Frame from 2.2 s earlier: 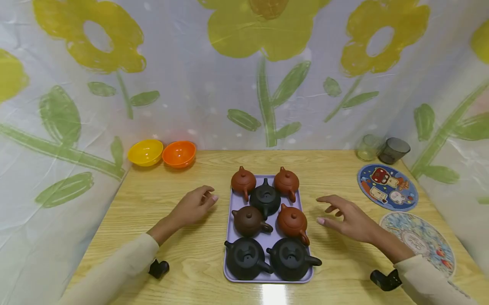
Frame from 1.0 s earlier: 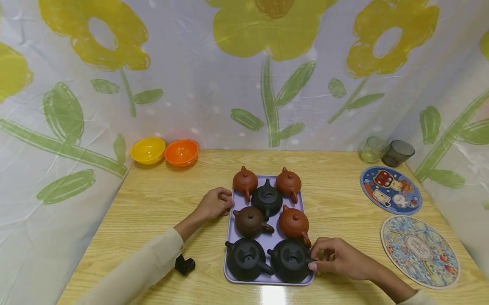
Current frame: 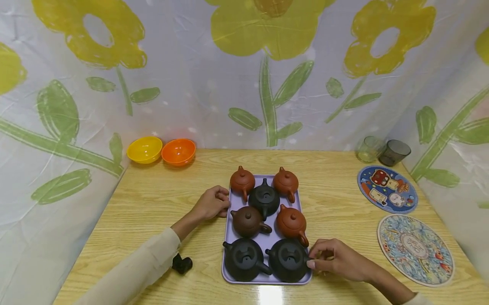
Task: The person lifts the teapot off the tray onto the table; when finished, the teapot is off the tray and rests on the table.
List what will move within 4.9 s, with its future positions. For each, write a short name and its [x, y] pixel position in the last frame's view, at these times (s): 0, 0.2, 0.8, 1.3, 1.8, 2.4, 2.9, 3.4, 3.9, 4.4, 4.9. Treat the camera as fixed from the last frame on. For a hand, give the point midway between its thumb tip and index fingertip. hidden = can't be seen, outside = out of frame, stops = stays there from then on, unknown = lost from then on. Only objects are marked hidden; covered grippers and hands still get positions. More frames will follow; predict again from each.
black clay teapot: [288, 260] [288, 260] [289, 260] [291, 261] [293, 260] [298, 252] [305, 224] [309, 205] [315, 192] [320, 184] [320, 176]
right hand: [303, 261] [302, 261] [304, 261] [305, 261] [308, 260] [315, 248] [322, 221] [324, 203] [328, 190] [330, 183] [329, 175]

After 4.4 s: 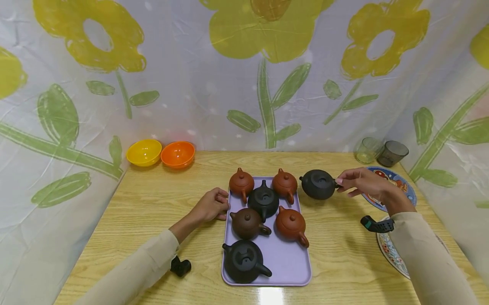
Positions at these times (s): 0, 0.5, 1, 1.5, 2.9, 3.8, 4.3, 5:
black clay teapot: [319, 185] [319, 177] [315, 169] stops
right hand: [329, 184] [327, 176] [322, 168] [320, 166] [332, 159] [314, 197] [303, 221] [294, 238]

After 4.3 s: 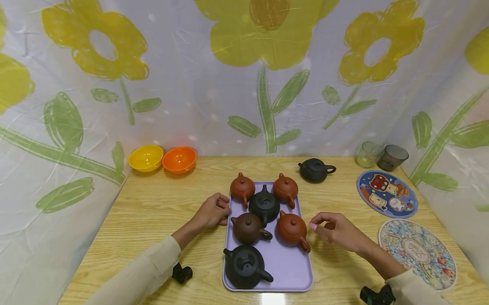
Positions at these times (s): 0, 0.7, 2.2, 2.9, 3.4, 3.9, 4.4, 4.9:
red clay teapot: [291, 229] [291, 229] [291, 230] [289, 234] [293, 230] [302, 224] [310, 220] [318, 212]
right hand: [303, 225] [295, 242] [297, 240] [298, 240] [303, 234] [312, 225] [320, 219] [328, 211]

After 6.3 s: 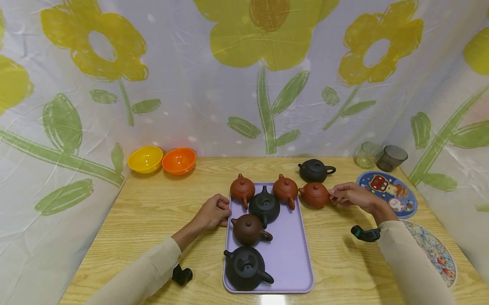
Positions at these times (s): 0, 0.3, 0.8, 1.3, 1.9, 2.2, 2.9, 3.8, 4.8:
right hand: [323, 194] [322, 193] [321, 191] [320, 190] [320, 189] [321, 186] [329, 177] [293, 210] [261, 258]

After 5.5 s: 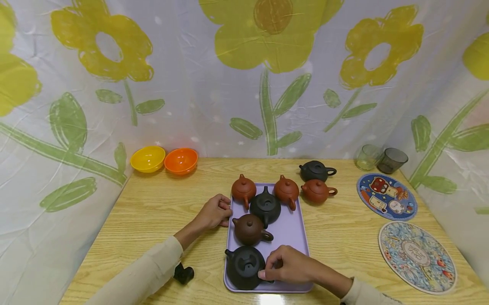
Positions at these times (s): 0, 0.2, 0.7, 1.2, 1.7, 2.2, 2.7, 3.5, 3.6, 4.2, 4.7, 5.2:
black clay teapot: [246, 268] [246, 268] [246, 268] [247, 268] [248, 267] [251, 266] [254, 269] [267, 267] [271, 266] [282, 252] [292, 244] [299, 237]
right hand: [259, 275] [259, 275] [260, 277] [261, 277] [264, 275] [267, 273] [272, 273] [285, 267] [288, 266] [301, 252] [311, 245] [316, 238]

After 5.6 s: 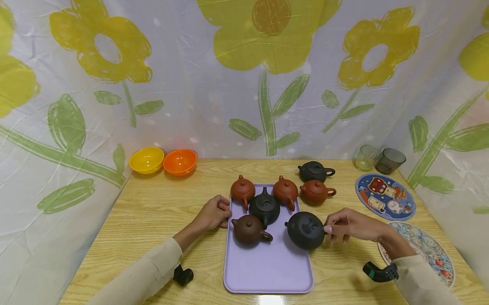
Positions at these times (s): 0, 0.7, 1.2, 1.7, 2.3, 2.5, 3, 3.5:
black clay teapot: [306, 230] [317, 220] stops
right hand: [320, 230] [330, 221] [332, 219] [331, 218] [332, 213] [334, 208] [330, 204] [308, 211]

